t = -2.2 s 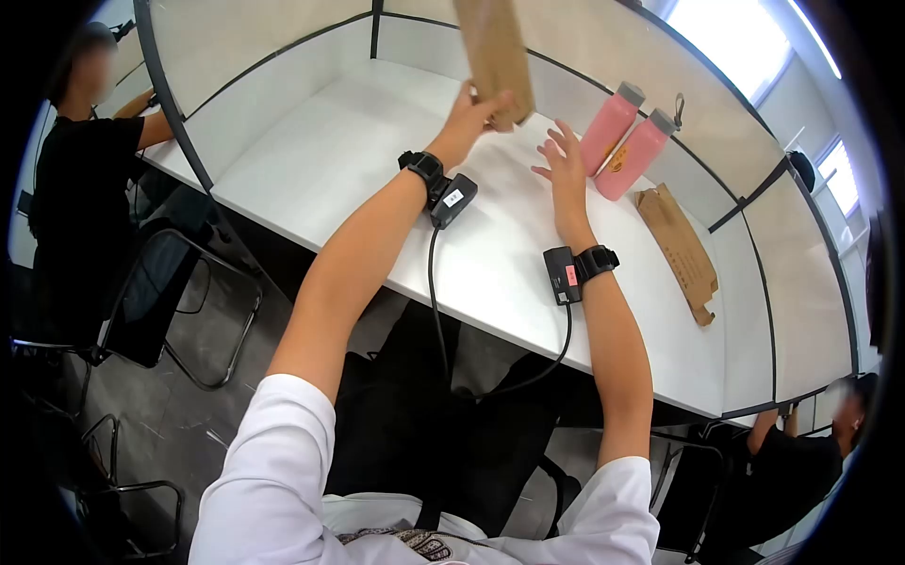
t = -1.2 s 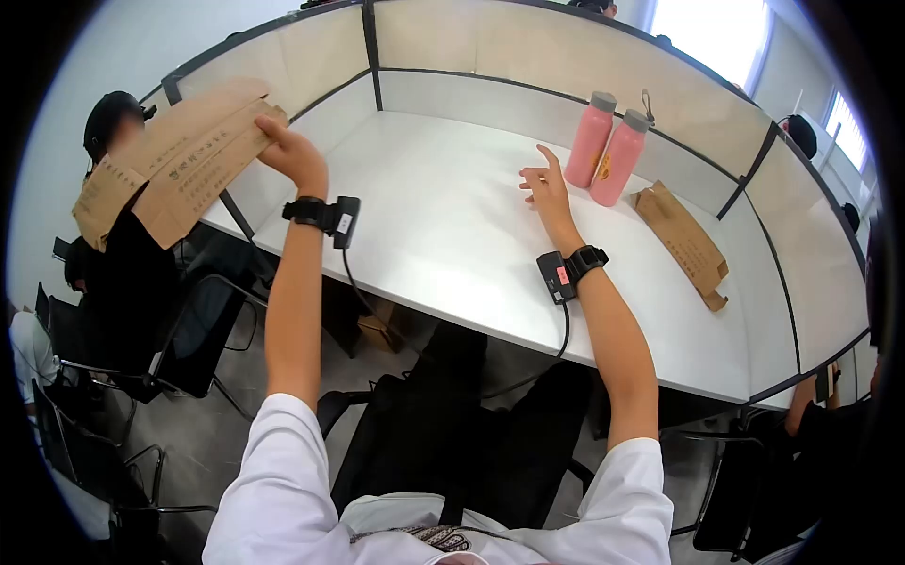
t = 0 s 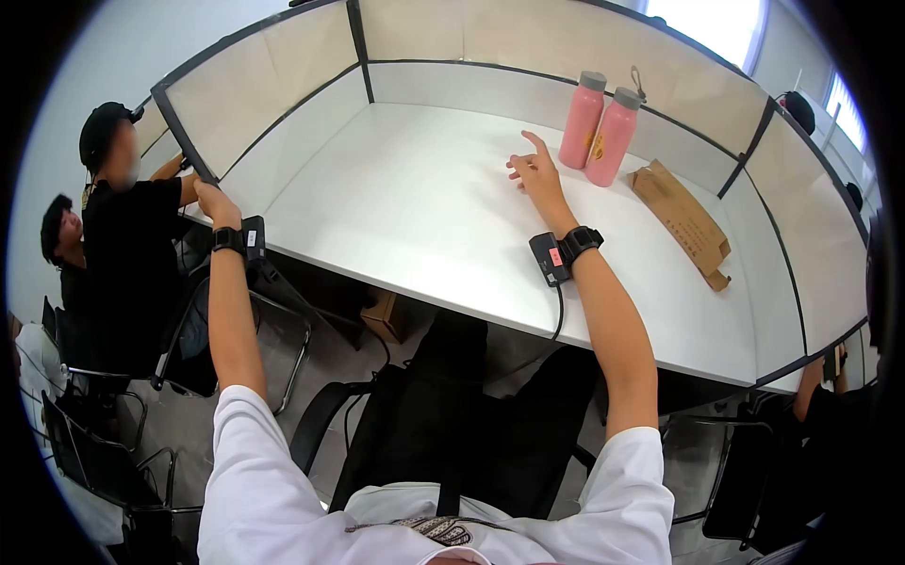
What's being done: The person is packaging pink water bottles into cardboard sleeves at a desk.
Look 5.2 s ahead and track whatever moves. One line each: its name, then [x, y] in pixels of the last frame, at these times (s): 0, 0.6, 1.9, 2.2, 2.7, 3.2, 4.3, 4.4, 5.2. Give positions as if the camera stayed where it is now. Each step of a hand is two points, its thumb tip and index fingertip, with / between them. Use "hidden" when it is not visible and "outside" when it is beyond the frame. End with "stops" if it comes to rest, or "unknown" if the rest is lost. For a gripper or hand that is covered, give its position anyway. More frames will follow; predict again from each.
brown cardboard sleeve box: [683, 222] [683, 222] [683, 222] [683, 222] [683, 222] [683, 222] [642, 224] [635, 224] [567, 214]
pink bottle with grey strap: [611, 138] [611, 138] [611, 138] [611, 138] [611, 138] [576, 136] [516, 131] [515, 129] [483, 113]
left hand: [195, 180]/[210, 176] [205, 190]/[211, 190] [183, 190]/[181, 189] [281, 123]/[276, 123] [487, 139]/[486, 141] [507, 129]/[506, 128] [531, 158]/[514, 130] [531, 156]/[512, 127] [499, 140]/[468, 128]
right hand: [512, 158]/[522, 136] [512, 161]/[520, 140] [567, 143]/[571, 132] [633, 157]/[644, 155] [627, 157]/[620, 149] [591, 150]/[577, 156] [629, 181]/[633, 191] [619, 185]/[621, 193] [514, 240]/[521, 173]

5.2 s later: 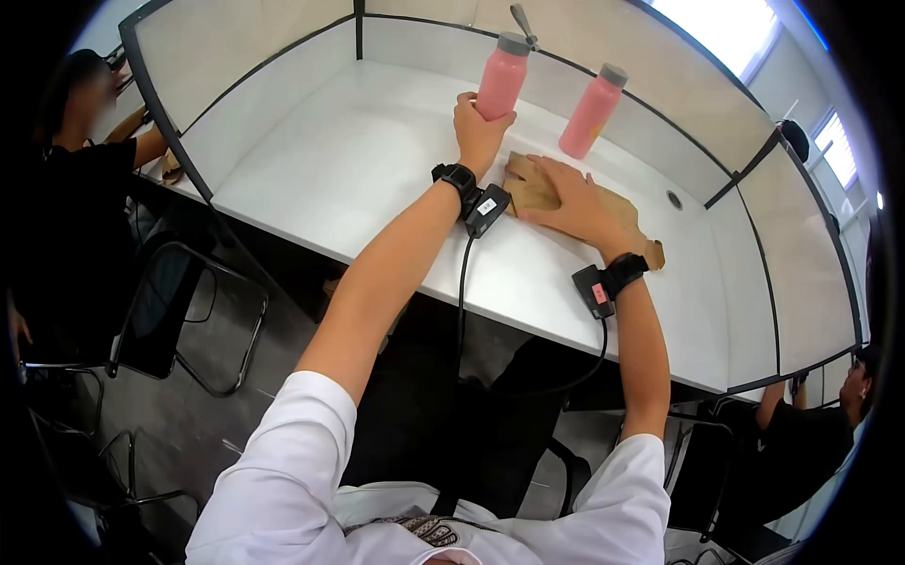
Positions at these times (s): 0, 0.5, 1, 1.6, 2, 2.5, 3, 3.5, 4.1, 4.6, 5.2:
brown cardboard sleeve box: [583, 209] [592, 211] [622, 198] [617, 188] [621, 186] [619, 183] [617, 177] [618, 176] [619, 171] [583, 141] [567, 124]
pink bottle with grey strap: [499, 85] [501, 84] [481, 87] [503, 92] [507, 99] [525, 101] [532, 91] [534, 92] [541, 100] [511, 65] [504, 30]
left hand: [513, 116]/[478, 97] [514, 116]/[476, 93] [515, 94]/[492, 82] [527, 91]/[519, 91] [533, 103]/[523, 98] [551, 109]/[547, 106] [573, 125]/[572, 110] [576, 127]/[569, 107] [589, 148]/[584, 112] [568, 109]/[541, 73] [572, 104]/[538, 60]
right hand: [522, 228]/[535, 156] [528, 217]/[537, 153] [574, 184]/[589, 137] [568, 176]/[586, 126] [575, 172]/[596, 124] [568, 170]/[588, 123] [575, 165]/[600, 121] [577, 163]/[603, 121] [569, 156]/[604, 113] [577, 178]/[607, 132] [560, 161]/[580, 135]

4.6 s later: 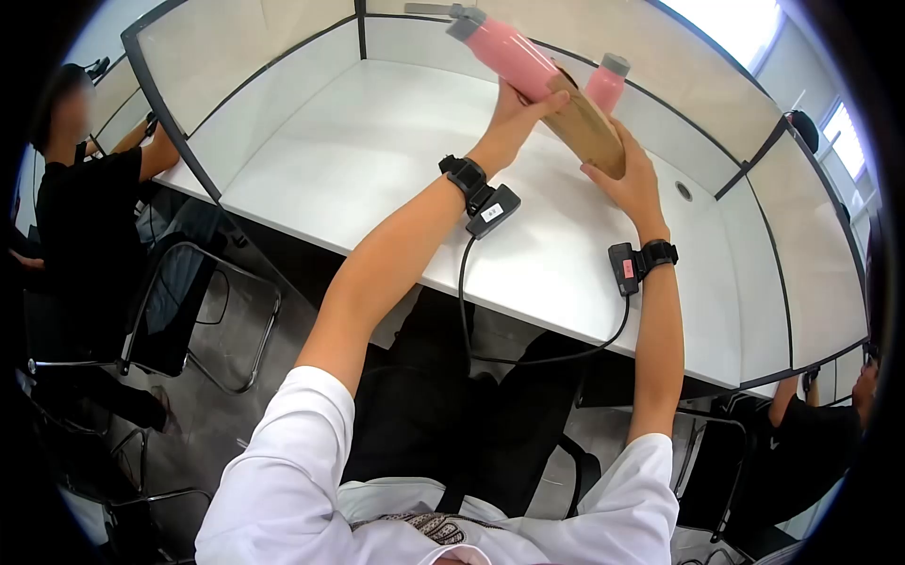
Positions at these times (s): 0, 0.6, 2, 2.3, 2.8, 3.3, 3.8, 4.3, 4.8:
brown cardboard sleeve box: [585, 130] [566, 113] [555, 103] [540, 103] [512, 107] stops
pink bottle with grey strap: [509, 56] [500, 22] [567, 27] [532, 20] [460, 65] [456, 66] [463, 67] [444, 75] [452, 64]
left hand: [568, 98]/[540, 64] [572, 92]/[536, 51] [560, 105]/[531, 79] [546, 100]/[520, 85] [516, 90]/[528, 103] [511, 89]/[524, 99] [517, 91]/[530, 100] [507, 89]/[518, 96] [518, 90]/[528, 99]
right hand: [582, 169]/[610, 122] [564, 152]/[583, 126] [533, 181]/[562, 128] [539, 170]/[562, 125] [557, 154]/[566, 132] [563, 147]/[564, 146] [555, 150]/[568, 134] [557, 148]/[555, 163] [554, 151]/[563, 148]

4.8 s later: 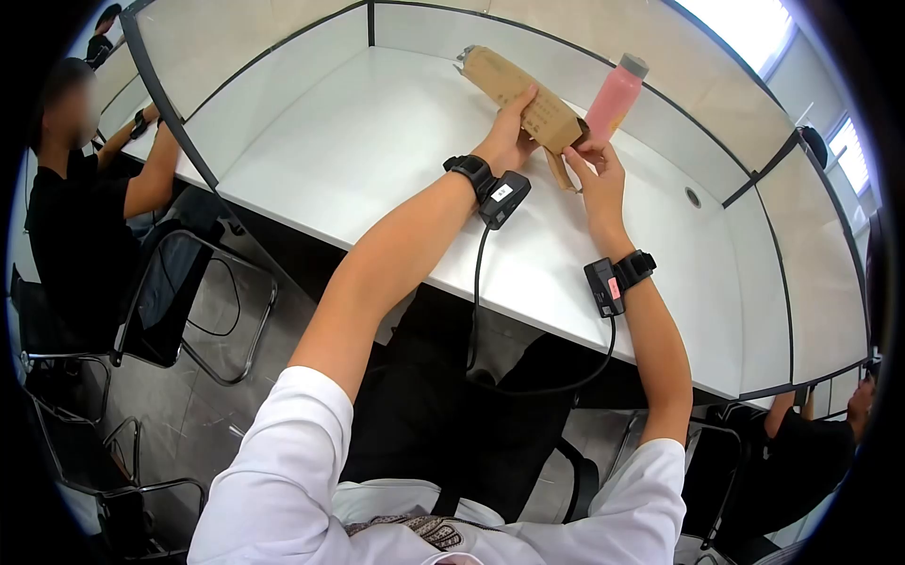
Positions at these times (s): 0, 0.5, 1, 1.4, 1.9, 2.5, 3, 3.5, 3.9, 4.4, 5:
brown cardboard sleeve box: [522, 99] [530, 98] [516, 98] [510, 99] [520, 101] [526, 98] [528, 98] [530, 98] [531, 97] [552, 106] [550, 100]
left hand: [532, 86]/[542, 95] [544, 89]/[551, 98] [526, 83]/[540, 92] [512, 81]/[528, 88] [522, 82]/[535, 90] [533, 84]/[543, 92] [539, 85]/[548, 92] [539, 84]/[550, 92] [540, 85]/[551, 92] [547, 85]/[566, 99] [545, 86]/[566, 100]
right hand: [568, 151]/[576, 148] [568, 153]/[575, 150] [574, 158]/[567, 129] [553, 167]/[557, 126] [572, 167]/[566, 131] [586, 143]/[582, 121] [589, 142]/[587, 126] [588, 141]/[588, 131] [590, 140]/[588, 134] [579, 144]/[589, 130] [577, 146]/[587, 126]

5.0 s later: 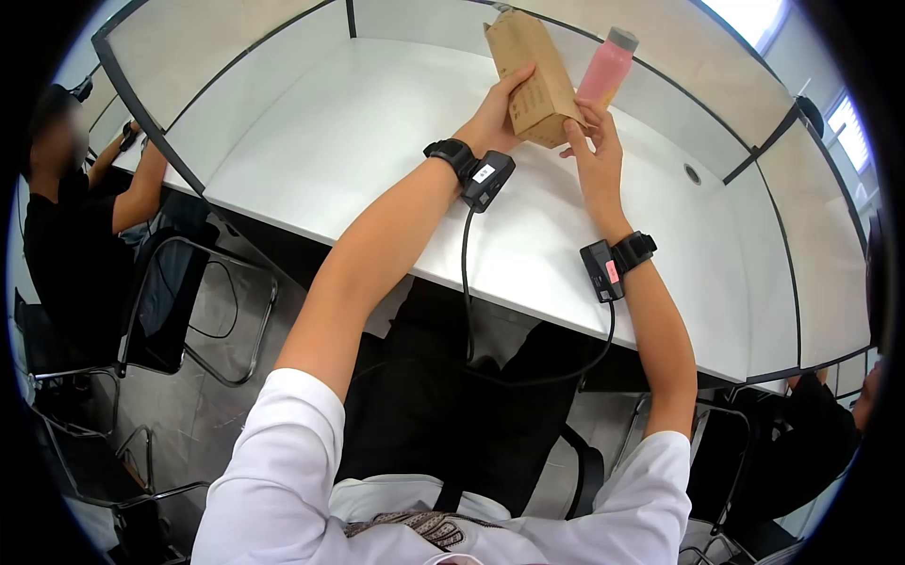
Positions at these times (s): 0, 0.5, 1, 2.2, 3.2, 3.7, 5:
brown cardboard sleeve box: [534, 78] [529, 63] [580, 86] [578, 79] [581, 86] [586, 86] [593, 97]
pink bottle with grey strap: hidden outside [615, 19] [569, 20] [586, 28] [577, 26] [594, 34]
left hand: [528, 63]/[552, 77] [556, 91]/[537, 70] [577, 133]/[566, 87] [582, 76]/[534, 32] [605, 91]/[570, 45] [582, 52]/[571, 44] [600, 50]/[593, 19]
right hand: [565, 123]/[575, 102] [556, 132]/[571, 108] [551, 140]/[576, 121] [550, 139]/[589, 103] [548, 133]/[577, 112] [548, 136]/[583, 108] [551, 135]/[586, 104]

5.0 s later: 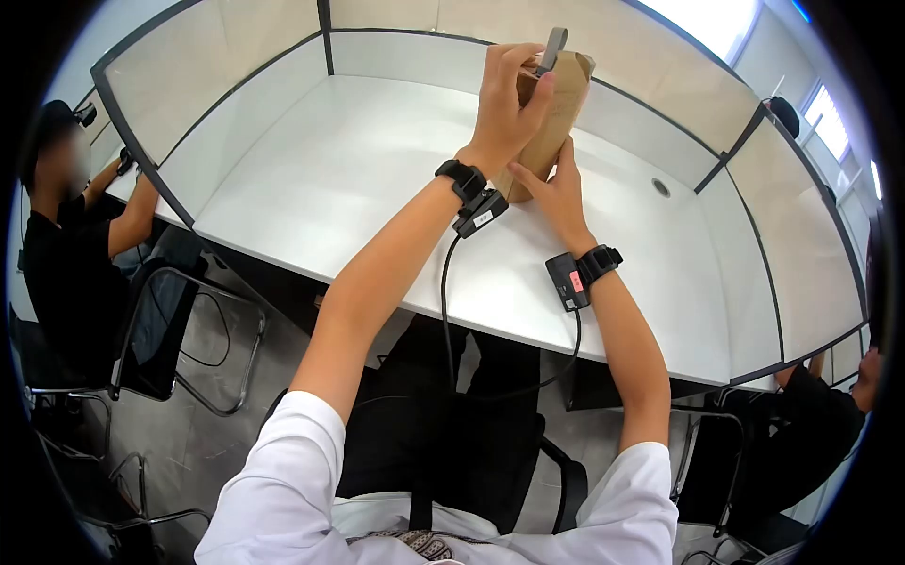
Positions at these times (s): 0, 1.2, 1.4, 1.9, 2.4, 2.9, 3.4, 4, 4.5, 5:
brown cardboard sleeve box: [547, 124] [538, 128] [538, 128] [539, 131] [545, 130] [543, 130] [543, 129] [544, 117] [503, 115] [501, 128]
left hand: [550, 79]/[541, 50] [545, 65]/[551, 47] [548, 70]/[551, 51] [558, 69]/[551, 73] [561, 70]/[569, 71] [541, 59]/[559, 38] [540, 66]/[570, 54] [554, 132]/[521, 76] [503, 131]/[513, 96] [504, 141]/[521, 112]
right hand: [511, 165]/[544, 131] [504, 170]/[534, 127] [506, 170]/[537, 127] [507, 170]/[535, 129] [506, 171]/[537, 126] [504, 170]/[536, 124] [504, 170]/[536, 121] [544, 150]/[571, 115] [566, 139]/[571, 119] [566, 152]/[560, 151]

